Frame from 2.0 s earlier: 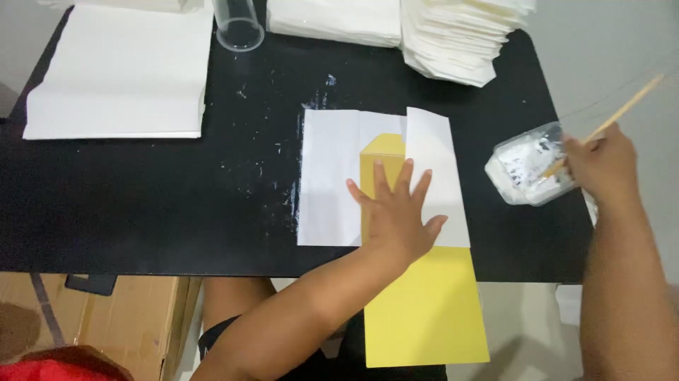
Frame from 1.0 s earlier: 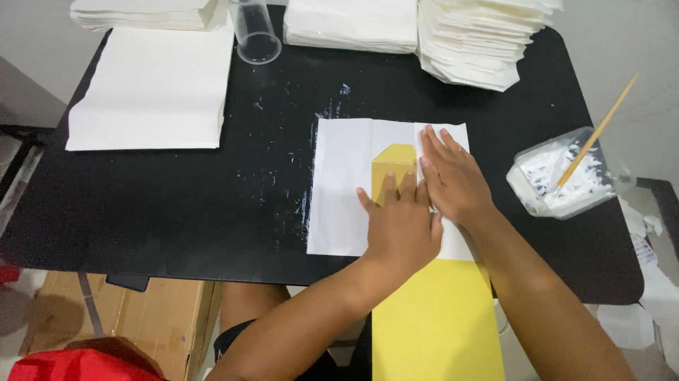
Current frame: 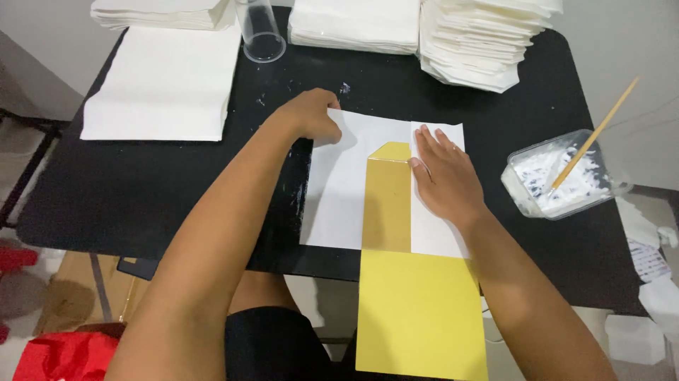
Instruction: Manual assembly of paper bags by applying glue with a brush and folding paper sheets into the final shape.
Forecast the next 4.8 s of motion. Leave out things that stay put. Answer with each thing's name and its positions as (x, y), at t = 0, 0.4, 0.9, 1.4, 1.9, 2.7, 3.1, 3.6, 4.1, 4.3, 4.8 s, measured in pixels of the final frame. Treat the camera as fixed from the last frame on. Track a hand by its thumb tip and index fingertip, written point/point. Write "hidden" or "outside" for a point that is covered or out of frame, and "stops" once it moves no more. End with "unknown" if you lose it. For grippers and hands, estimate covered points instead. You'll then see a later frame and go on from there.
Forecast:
white paper sheet for a bag: (384, 185) (386, 185) (387, 186) (385, 189) (413, 189) (418, 187) (417, 185) (419, 186) (419, 185) (419, 186) (411, 182)
left hand: (330, 139)/(337, 121) (349, 135)/(334, 109) (363, 145)/(333, 113) (354, 257)/(290, 180) (383, 242)/(375, 189) (414, 248)/(418, 216) (430, 186)/(427, 159) (438, 172)/(430, 137) (448, 324)/(453, 269) (423, 346)/(434, 266) (348, 365)/(368, 323)
right hand: (414, 156)/(416, 134) (414, 156)/(417, 134) (414, 156)/(418, 133) (416, 155)/(418, 134) (443, 146)/(434, 128) (447, 148)/(438, 129) (453, 144)/(440, 125) (455, 142)/(442, 123) (452, 141)/(440, 122) (468, 140)/(446, 120) (510, 195)/(471, 150)

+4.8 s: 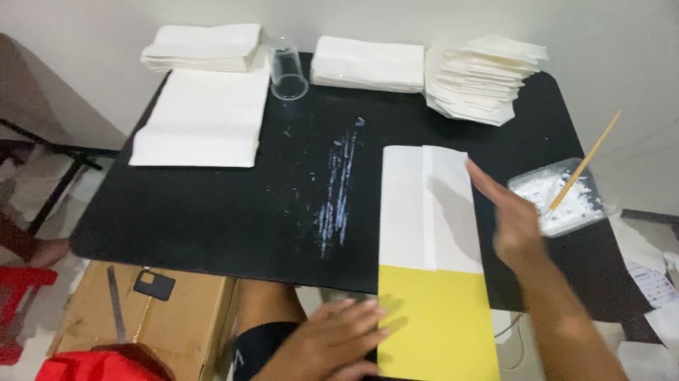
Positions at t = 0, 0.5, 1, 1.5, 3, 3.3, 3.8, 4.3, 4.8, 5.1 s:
white paper sheet for a bag: (429, 207) (429, 207) (423, 210) (399, 189) (406, 177) (404, 183) stops
yellow cardboard template: (434, 310) (434, 310) (429, 318) (406, 301) (404, 297) stops
left hand: (371, 369)/(389, 328) outside/(196, 351) (315, 293)/(324, 282) (382, 266)/(377, 235) (402, 270)/(407, 231) (395, 194)/(390, 183) (386, 170)/(375, 158) (385, 168)/(378, 154) (386, 167)/(389, 160) (388, 171)/(396, 164)

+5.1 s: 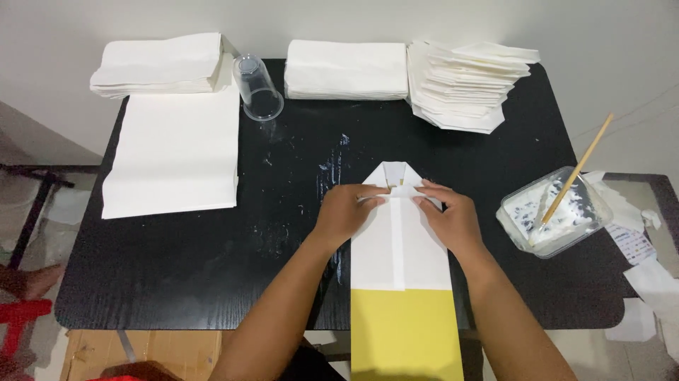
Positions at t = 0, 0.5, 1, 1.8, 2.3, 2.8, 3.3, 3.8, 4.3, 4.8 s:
left hand: (380, 200)/(388, 190) (390, 224)/(398, 214) (390, 225)/(390, 203) (386, 244)/(394, 232) (377, 217)/(387, 198) (382, 219)/(386, 213) (384, 238)/(382, 235) (382, 237)/(388, 230) (383, 238)/(387, 235) (382, 227)/(386, 220)
right hand: (420, 202)/(416, 194) (420, 217)/(400, 200) (402, 216)/(409, 182) (396, 221)/(409, 182) (393, 228)/(410, 182) (393, 232)/(410, 182) (392, 234)/(411, 182) (392, 231)/(410, 182) (400, 221)/(405, 186) (403, 245)/(399, 221)

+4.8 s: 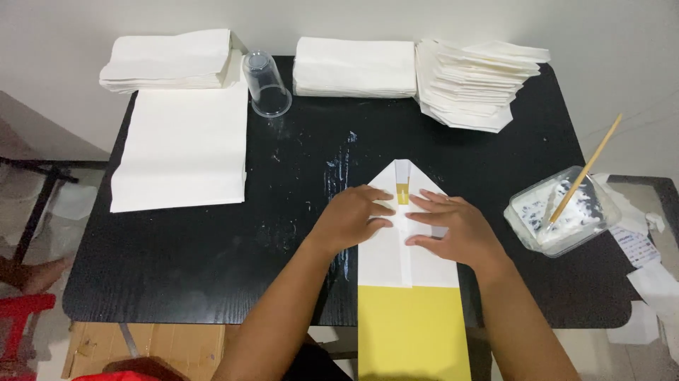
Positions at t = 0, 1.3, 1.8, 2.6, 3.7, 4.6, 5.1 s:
white paper sheet for a bag: (406, 224) (407, 225) (407, 226) (405, 226) (407, 229) (403, 237) (404, 240)
left hand: (390, 224)/(395, 217) (396, 210)/(399, 204) (396, 204)/(399, 202) (397, 203)/(404, 199) (408, 199)/(398, 172) (418, 181)/(411, 172) (413, 181)/(419, 176)
right hand: (411, 242)/(408, 218) (409, 202)/(407, 198) (409, 197)/(406, 193) (415, 186)/(427, 172) (429, 178)/(433, 164) (400, 207)/(423, 158) (400, 212)/(421, 162)

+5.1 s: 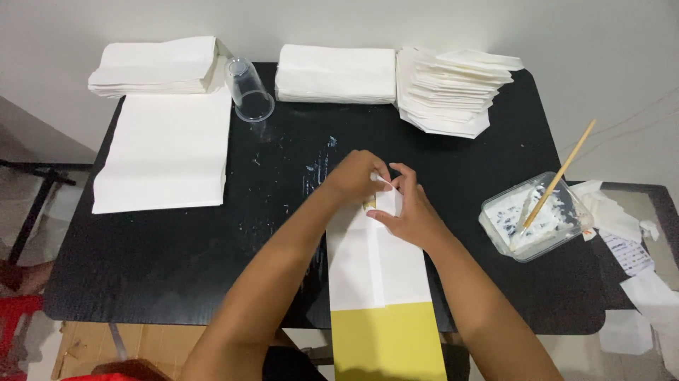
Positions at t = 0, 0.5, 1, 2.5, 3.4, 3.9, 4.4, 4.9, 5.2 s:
wooden glue brush: (559, 176) (559, 176) (559, 176) (559, 176) (559, 176) (559, 176) (566, 169) (665, 211) (656, 227)
white paper sheet for a bag: (377, 242) (377, 240) (377, 245) (376, 247) (377, 247) (376, 250) (381, 252) stops
left hand: (387, 185)/(393, 180) (357, 190)/(360, 174) (357, 195)/(365, 186) (361, 227)/(363, 217) (353, 228)/(364, 212) (354, 232)/(366, 203) (366, 232)/(378, 205) (366, 232)/(373, 211) (364, 232)/(372, 214)
right hand: (373, 215)/(394, 165) (375, 216)/(392, 173) (373, 215)/(377, 189) (375, 226)/(373, 205) (395, 222)/(402, 197) (566, 155)/(593, 160) (569, 158)/(572, 168) (652, 207)/(654, 206) (645, 218)/(645, 220)

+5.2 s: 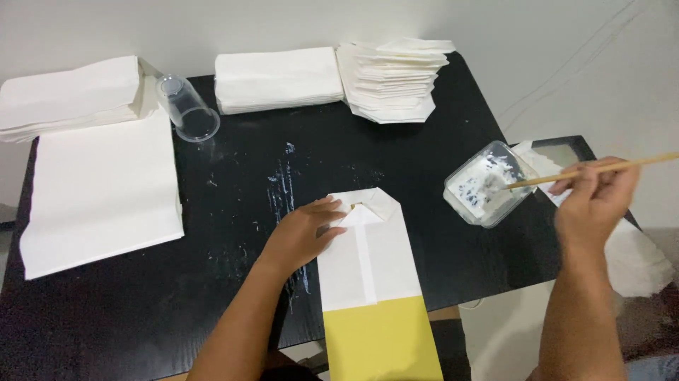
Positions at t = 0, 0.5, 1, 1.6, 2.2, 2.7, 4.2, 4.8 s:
wooden glue brush: (592, 171) (527, 175) (419, 185) (434, 183) (427, 189) (432, 187) (542, 137) (500, 134)
left hand: (342, 231)/(345, 211) (343, 239)/(350, 230) (328, 237)/(326, 233) (324, 236)/(327, 231) (324, 238)/(327, 231) (329, 238)/(330, 230) (344, 247)/(345, 223) (347, 223)/(346, 213)
right hand: (582, 166)/(582, 167) (566, 161)/(573, 165) (417, 184)/(421, 174) (429, 186)/(434, 174) (421, 191)/(425, 182) (432, 178)/(438, 178) (531, 133)/(549, 123) (479, 165)/(479, 151)

